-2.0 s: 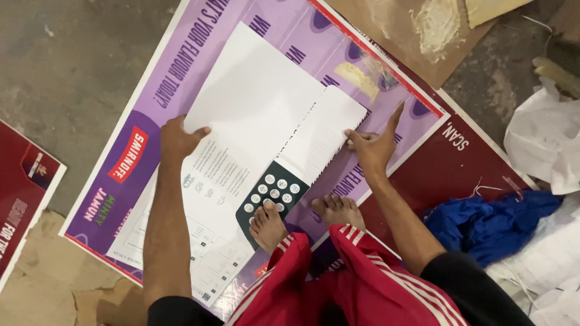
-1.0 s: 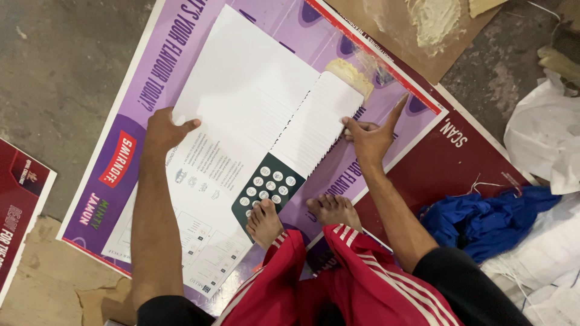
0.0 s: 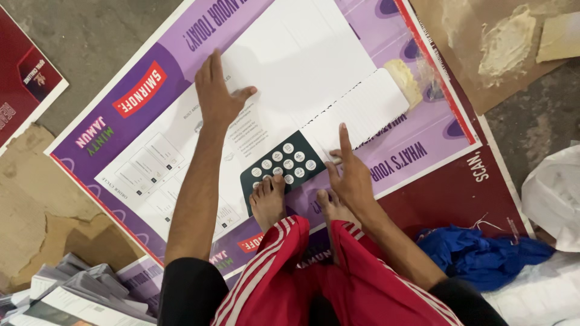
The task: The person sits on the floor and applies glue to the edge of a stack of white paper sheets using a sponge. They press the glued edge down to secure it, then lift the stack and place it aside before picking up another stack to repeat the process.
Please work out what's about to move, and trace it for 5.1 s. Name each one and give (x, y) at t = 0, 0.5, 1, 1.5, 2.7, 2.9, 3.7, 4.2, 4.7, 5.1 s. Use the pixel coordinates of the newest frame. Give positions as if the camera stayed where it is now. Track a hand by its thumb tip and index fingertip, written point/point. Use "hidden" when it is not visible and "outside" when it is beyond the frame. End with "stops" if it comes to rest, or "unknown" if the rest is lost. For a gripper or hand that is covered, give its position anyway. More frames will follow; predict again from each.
left hand: (257, 91)/(215, 51) (254, 92)/(214, 55) (253, 92)/(215, 56) (254, 92)/(217, 55) (284, 75)/(262, 35) (284, 77)/(263, 38) (288, 74)/(265, 36) (284, 78)/(263, 36) (285, 81)/(270, 36) (279, 83)/(249, 35)
right hand: (325, 162)/(346, 124) (316, 161)/(341, 119) (328, 158)/(366, 122) (327, 159)/(364, 113) (360, 148)/(414, 128) (380, 138)/(418, 128) (377, 129)/(437, 109) (387, 145)/(431, 134) (376, 153)/(425, 134) (367, 160)/(395, 147)

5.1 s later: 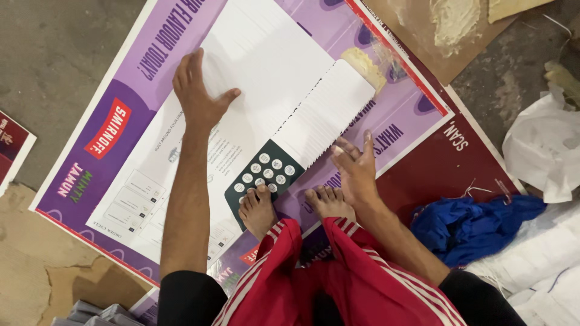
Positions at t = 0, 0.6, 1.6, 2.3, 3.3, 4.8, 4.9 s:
left hand: (239, 93)/(199, 52) (241, 92)/(200, 56) (298, 126)/(291, 96) (298, 126)/(292, 96) (296, 128)/(290, 98) (312, 147)/(311, 121) (312, 145)/(311, 120)
right hand: (338, 153)/(367, 135) (335, 154)/(374, 120) (336, 131)/(381, 89) (337, 140)/(348, 97) (323, 134)/(346, 82) (488, 29)/outside (479, 34)/(479, 0)

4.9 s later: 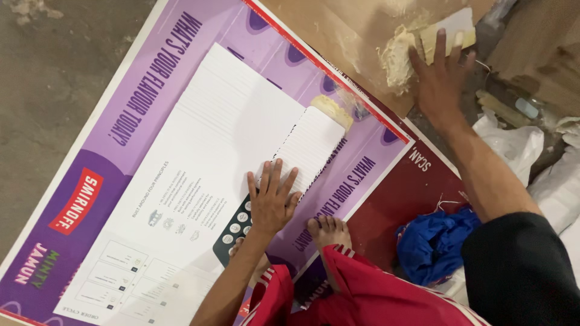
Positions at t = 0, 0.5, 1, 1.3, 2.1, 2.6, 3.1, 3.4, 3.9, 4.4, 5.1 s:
left hand: (299, 191)/(295, 168) (301, 190)/(296, 167) (301, 192)/(297, 169) (301, 193)/(296, 170) (292, 193)/(290, 171) (265, 199)/(233, 179) (239, 199)/(225, 186) (255, 199)/(228, 183) (255, 204)/(233, 187) (252, 202)/(234, 186) (243, 207)/(232, 190)
right hand: (420, 79)/(415, 55) (419, 79)/(420, 63) (431, 81)/(428, 62) (431, 84)/(426, 67) (438, 82)/(435, 63) (318, 193)/(277, 187) (317, 187)/(282, 178) (312, 196)/(272, 189) (324, 182)/(285, 168) (360, 130)/(323, 116) (310, 199)/(271, 192)

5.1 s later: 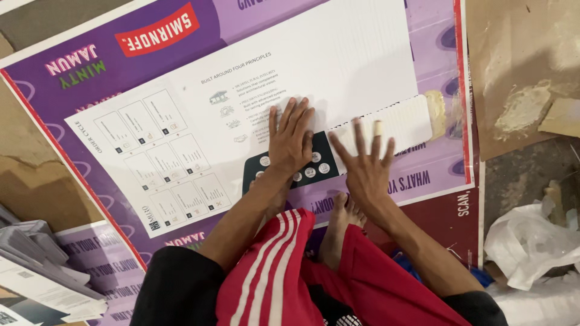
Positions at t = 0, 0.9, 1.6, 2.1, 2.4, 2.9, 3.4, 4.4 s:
left hand: (307, 131)/(310, 108) (312, 130)/(315, 110) (319, 129)/(320, 108) (321, 129)/(322, 108) (321, 130)/(321, 108) (315, 130)/(316, 110) stops
right hand: (364, 164)/(336, 134) (437, 137)/(426, 100) (525, 144)/(538, 114) (529, 145)/(538, 106) (538, 141)/(545, 108) (392, 155)/(363, 129) (415, 145)/(387, 114) (400, 151)/(368, 122)

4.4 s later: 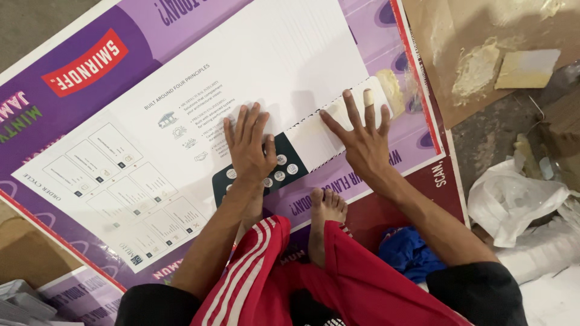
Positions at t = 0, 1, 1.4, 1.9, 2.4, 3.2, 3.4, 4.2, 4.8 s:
right hand: (362, 137)/(325, 113) (390, 127)/(361, 97) (402, 114)/(374, 84) (378, 128)/(344, 102) (373, 127)/(344, 101) (391, 115)/(358, 90) (402, 109)/(378, 76) (391, 113)/(366, 83) (476, 100)/(486, 64)

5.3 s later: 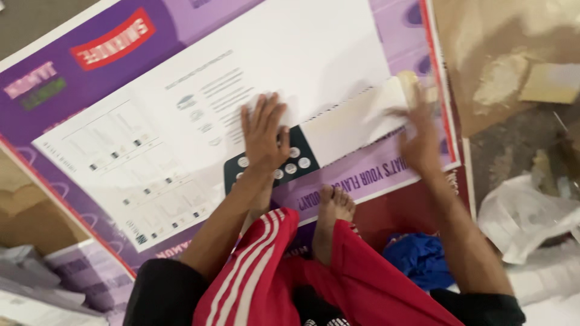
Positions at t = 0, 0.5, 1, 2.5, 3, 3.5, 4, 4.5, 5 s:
right hand: (408, 132)/(395, 114) (365, 133)/(332, 108) (347, 149)/(311, 127) (361, 139)/(326, 113) (376, 135)/(348, 107) (390, 127)/(371, 92) (405, 121)/(389, 83) (337, 153)/(304, 127) (353, 149)/(316, 122)

